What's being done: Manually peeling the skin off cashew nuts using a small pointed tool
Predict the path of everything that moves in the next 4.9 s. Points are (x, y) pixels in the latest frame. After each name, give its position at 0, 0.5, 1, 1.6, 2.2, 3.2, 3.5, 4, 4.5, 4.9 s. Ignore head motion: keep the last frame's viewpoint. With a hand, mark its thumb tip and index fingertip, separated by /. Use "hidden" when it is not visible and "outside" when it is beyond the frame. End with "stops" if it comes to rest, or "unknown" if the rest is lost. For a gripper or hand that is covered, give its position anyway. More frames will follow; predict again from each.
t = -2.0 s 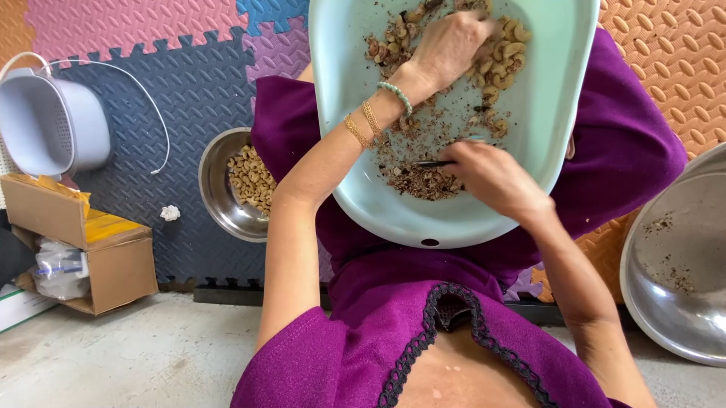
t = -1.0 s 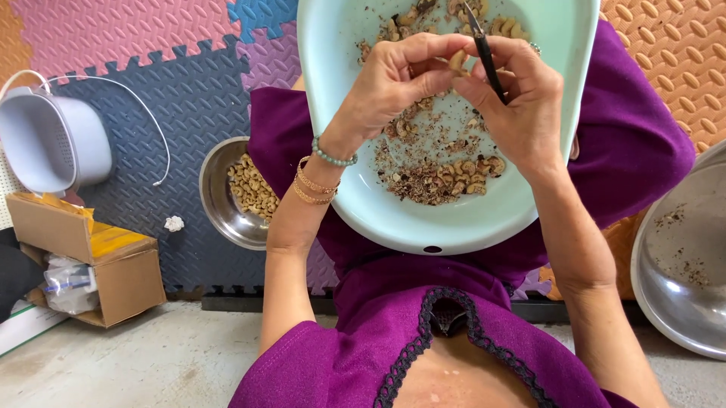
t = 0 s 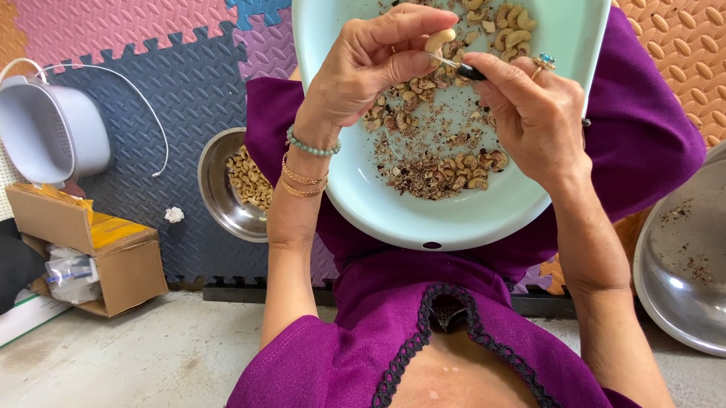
small black-handled knife: (472, 73) (467, 78) (469, 77) (474, 84) (477, 88) (470, 78) (470, 75) (465, 68) (469, 75) (471, 79)
cashew nut: (438, 42) (435, 47) (438, 59) (436, 55) (439, 56) (433, 45) (435, 42) (428, 35) (429, 47) (433, 53)
left hand: (433, 64)/(450, 20) (420, 70)/(435, 23) (430, 83)/(447, 40) (434, 78)/(445, 36) (431, 78)/(446, 37) (418, 63)/(432, 29) (421, 63)/(435, 27) (416, 62)/(424, 24) (420, 67)/(434, 31) (424, 71)/(436, 40)
right hand: (481, 78)/(472, 57) (478, 80)/(467, 61) (478, 77)/(473, 61) (481, 86)/(475, 72) (481, 92)/(476, 76) (474, 84)/(471, 67) (478, 80)/(474, 61) (472, 69)/(471, 48) (476, 78)/(472, 61) (475, 86)/(473, 68)

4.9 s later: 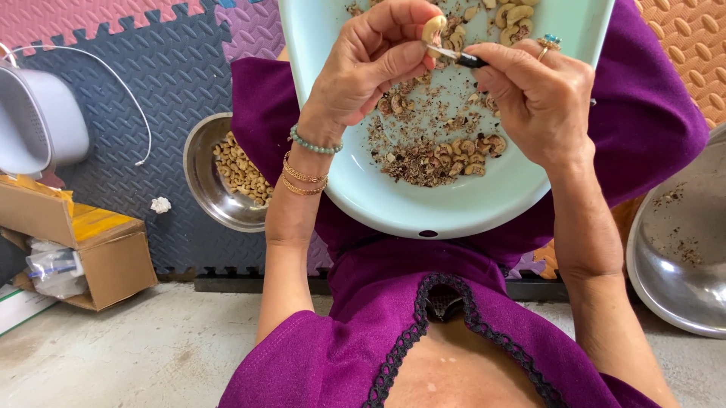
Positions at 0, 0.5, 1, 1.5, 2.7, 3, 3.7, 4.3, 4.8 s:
small black-handled knife: (472, 60) (468, 64) (470, 61) (460, 64) (463, 58) (460, 59) (568, 95) (556, 101) (494, 49)
cashew nut: (432, 31) (427, 37) (426, 32) (416, 37) (425, 57) (416, 53) (209, 147) hidden hidden
left hand: (422, 51)/(435, 16) (418, 56)/(430, 21) (417, 54)/(432, 14) (426, 67)/(419, 23) (421, 61)/(432, 78) (401, 53)/(433, 45) (203, 150)/(195, 139) (432, 48)/(463, 28) (473, 84)/(467, 69)
right hand: (476, 67)/(474, 48) (477, 66)/(476, 49) (477, 65)/(473, 49) (468, 67)/(466, 45) (433, 55)/(448, 47) (433, 59)/(442, 50) (581, 5)/(575, 57) (568, 18)/(563, 45) (472, 62)/(477, 47)

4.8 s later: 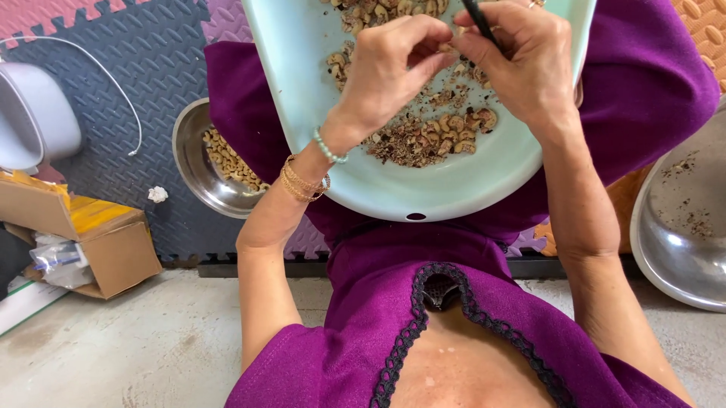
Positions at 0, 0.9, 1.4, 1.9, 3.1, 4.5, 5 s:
small black-handled knife: (478, 18) (438, 66) (435, 63) (434, 57) (426, 62) (424, 66) (424, 60)
cashew nut with brown skin: (450, 43) (409, 29) (404, 30) (402, 34) (392, 31) stops
left hand: (457, 59)/(448, 42) (405, 49)/(392, 39) (403, 49)/(388, 43) (399, 58)/(387, 43) (390, 57)/(379, 45) (388, 58)/(379, 43) (388, 57)/(380, 50)
right hand: (454, 34)/(459, 17) (442, 74)/(437, 57) (441, 72)/(438, 52) (438, 63)/(443, 41) (431, 71)/(429, 51) (428, 75)/(425, 58) (427, 69)/(428, 48)

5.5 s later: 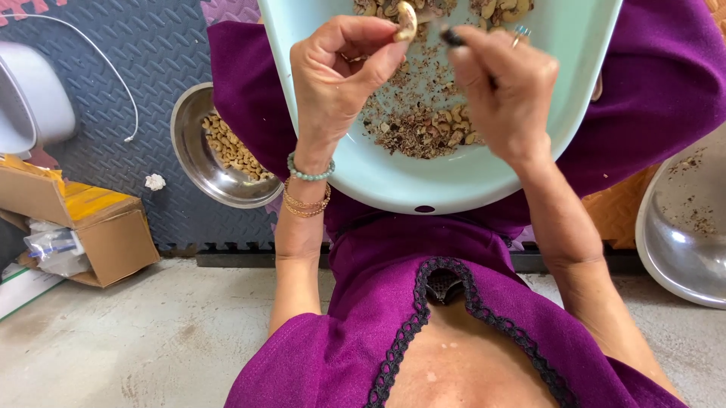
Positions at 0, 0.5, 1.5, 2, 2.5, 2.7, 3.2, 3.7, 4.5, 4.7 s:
small black-handled knife: (454, 39) (468, 35) (435, 60) (432, 57) (442, 66) (443, 67) (442, 70) (446, 39) (460, 56) (449, 70)
cashew nut with brown skin: (406, 22) (415, 34) (402, 21) (395, 30) (399, 41) (400, 41) (402, 45) (417, 65) (420, 50) (415, 41)
left hand: (406, 46)/(396, 31) (414, 52)/(410, 21) (400, 43)/(388, 32) (395, 47)/(384, 41) (399, 56)/(388, 50) (399, 54)/(388, 49) (400, 61)/(389, 50) (413, 77)/(405, 69) (423, 66)/(407, 42) (419, 60)/(403, 36)
right hand: (458, 46)/(447, 37) (439, 16)/(431, 30) (441, 70)/(440, 45) (439, 62)/(437, 43) (446, 74)/(442, 54) (448, 76)/(444, 54) (447, 71)/(444, 54) (450, 46)/(446, 33) (465, 71)/(453, 46) (454, 74)/(450, 51)

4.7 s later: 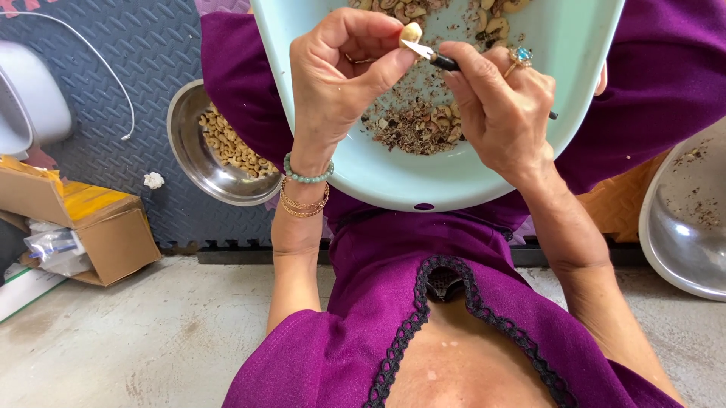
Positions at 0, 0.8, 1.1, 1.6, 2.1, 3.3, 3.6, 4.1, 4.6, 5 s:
small black-handled knife: (447, 63) (447, 27) (460, 50) (476, 44) (503, 26) (461, 76) (462, 80) (459, 74) (453, 69) (469, 60)
cashew nut with brown skin: (411, 34) (415, 50) (410, 33) (428, 37) (437, 29) (426, 49) (428, 53) (428, 51) (422, 50) (424, 45)
left hand: (415, 54)/(399, 29) (420, 66)/(412, 45) (409, 50)/(407, 19) (422, 53)/(421, 28) (420, 50)/(419, 22) (429, 69)/(439, 24) (434, 69)/(442, 28) (430, 71)/(437, 29) (423, 69)/(430, 27) (425, 64)/(433, 21)
right hand: (453, 68)/(448, 44) (452, 40)/(454, 18) (426, 59)/(437, 32) (436, 46)/(451, 36) (489, 49)/(481, 7) (466, 83)/(457, 66) (466, 86)/(460, 69) (463, 80)/(458, 62) (462, 71)/(455, 51) (473, 65)/(461, 48)

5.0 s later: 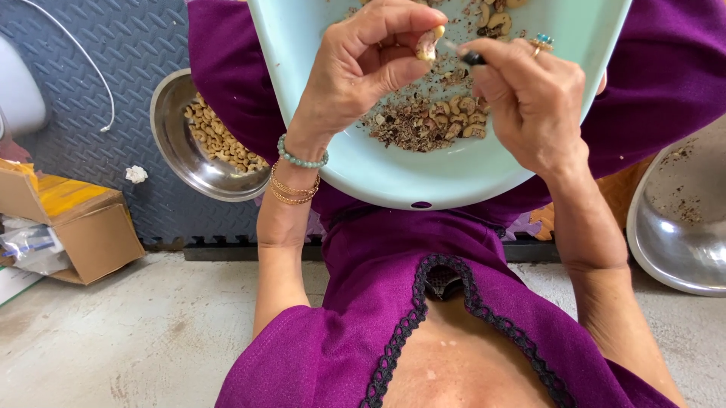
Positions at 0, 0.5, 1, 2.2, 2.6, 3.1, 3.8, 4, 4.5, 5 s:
small black-handled knife: (473, 59) (459, 67) (452, 56) (454, 70) (453, 66) (454, 56) (452, 67) (450, 65) (450, 57) (459, 58)
cashew nut with brown skin: (429, 43) (426, 40) (423, 40) (418, 49) (419, 45) (417, 42) stops
left hand: (429, 63)/(439, 19) (433, 66)/(435, 19) (428, 63)/(428, 20) (416, 70)/(424, 25) (418, 69)/(423, 23) (414, 66)/(422, 20) (423, 65)/(423, 19) (422, 69)/(422, 21) (420, 63)/(417, 18) (411, 61)/(416, 18)
right hand: (478, 64)/(465, 46) (467, 69)/(457, 50) (464, 57)/(458, 38) (457, 75)/(453, 62) (457, 70)/(457, 55) (461, 56)/(462, 32) (457, 70)/(453, 56) (454, 69)/(454, 54) (460, 61)/(458, 37) (463, 61)/(458, 44)

